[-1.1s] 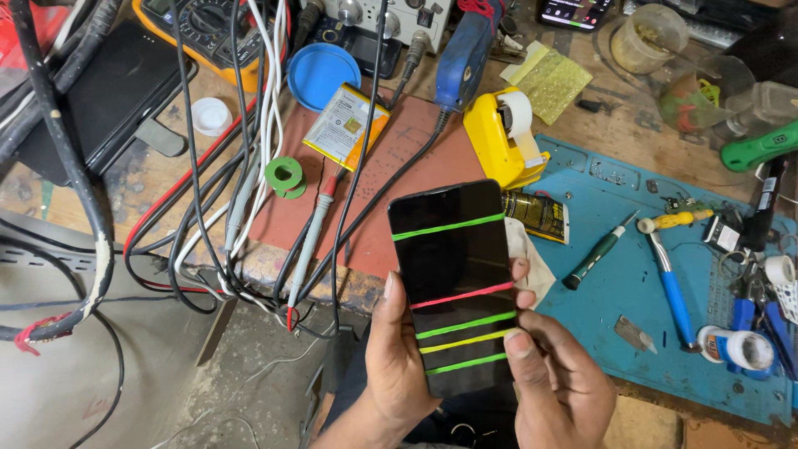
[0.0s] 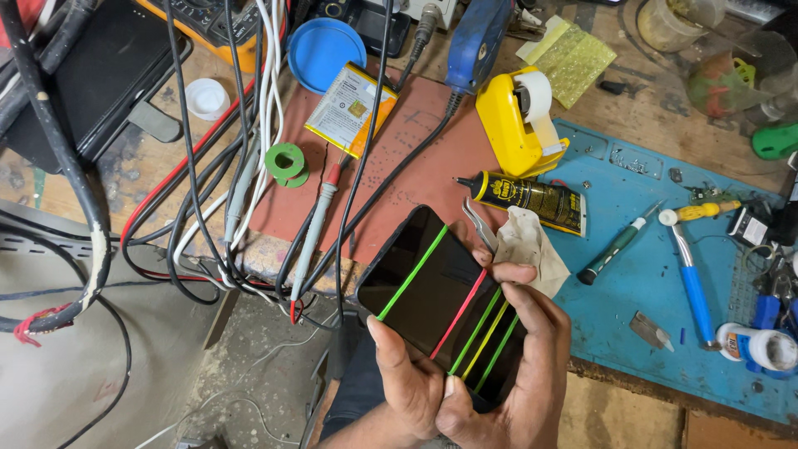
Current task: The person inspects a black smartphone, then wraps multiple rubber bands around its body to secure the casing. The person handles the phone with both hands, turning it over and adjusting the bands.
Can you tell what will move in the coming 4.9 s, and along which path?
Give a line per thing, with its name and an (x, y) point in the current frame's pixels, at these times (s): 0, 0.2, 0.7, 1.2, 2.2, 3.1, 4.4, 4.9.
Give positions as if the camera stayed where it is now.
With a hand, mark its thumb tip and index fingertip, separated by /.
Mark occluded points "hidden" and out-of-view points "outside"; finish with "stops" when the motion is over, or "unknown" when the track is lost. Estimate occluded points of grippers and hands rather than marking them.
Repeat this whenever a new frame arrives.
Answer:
black smartphone with rubber bands: (443, 309) (446, 312) (436, 313) (440, 312) (442, 293) (438, 308) (441, 306) (435, 301)
left hand: (377, 328)/(432, 286) (376, 328)/(437, 285) (341, 311)/(444, 248) (368, 242)/(482, 234) (352, 273)/(458, 229) (358, 331)/(431, 284) (371, 245)/(488, 249) (363, 239)/(474, 230)
right hand: (450, 385)/(516, 282) (447, 388)/(518, 287) (442, 379)/(508, 299) (510, 349)/(558, 304) (505, 355)/(558, 282) (436, 385)/(520, 283) (458, 418)/(548, 298) (457, 415)/(544, 295)

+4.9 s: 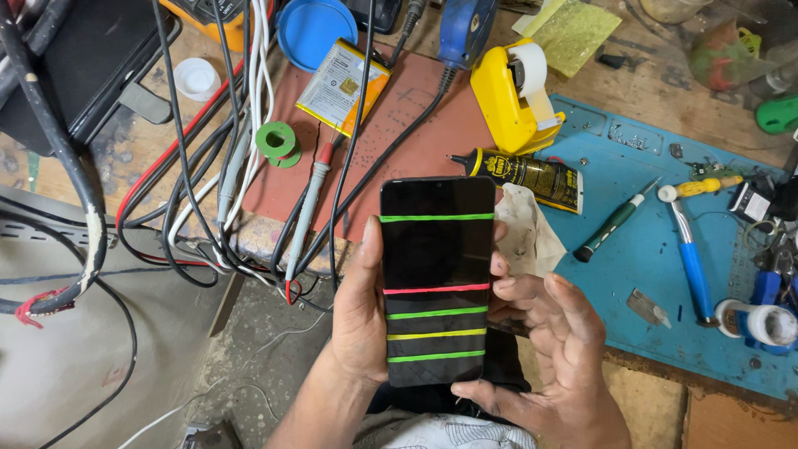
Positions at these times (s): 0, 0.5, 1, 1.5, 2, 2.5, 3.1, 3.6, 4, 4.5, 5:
black smartphone with rubber bands: (436, 282) (422, 275) (479, 343) (491, 370) (439, 264) (427, 236) (428, 240) (475, 204) (448, 219) (431, 241) (429, 253)
left hand: (362, 218)/(477, 209) (338, 212)/(482, 199) (407, 283)/(502, 289) (423, 306)/(475, 315) (362, 205)/(489, 212) (337, 183)/(454, 176) (342, 193)/(446, 174) (435, 240)/(419, 173) (444, 241)/(397, 167) (437, 250)/(399, 183) (438, 257)/(402, 191)
right hand: (459, 396)/(549, 275) (526, 365)/(582, 293) (602, 343)/(601, 281) (584, 365)/(574, 312) (579, 374)/(594, 299) (456, 367)/(481, 353) (446, 361)/(477, 342) (542, 317)/(557, 285) (548, 314)/(558, 275) outside outside

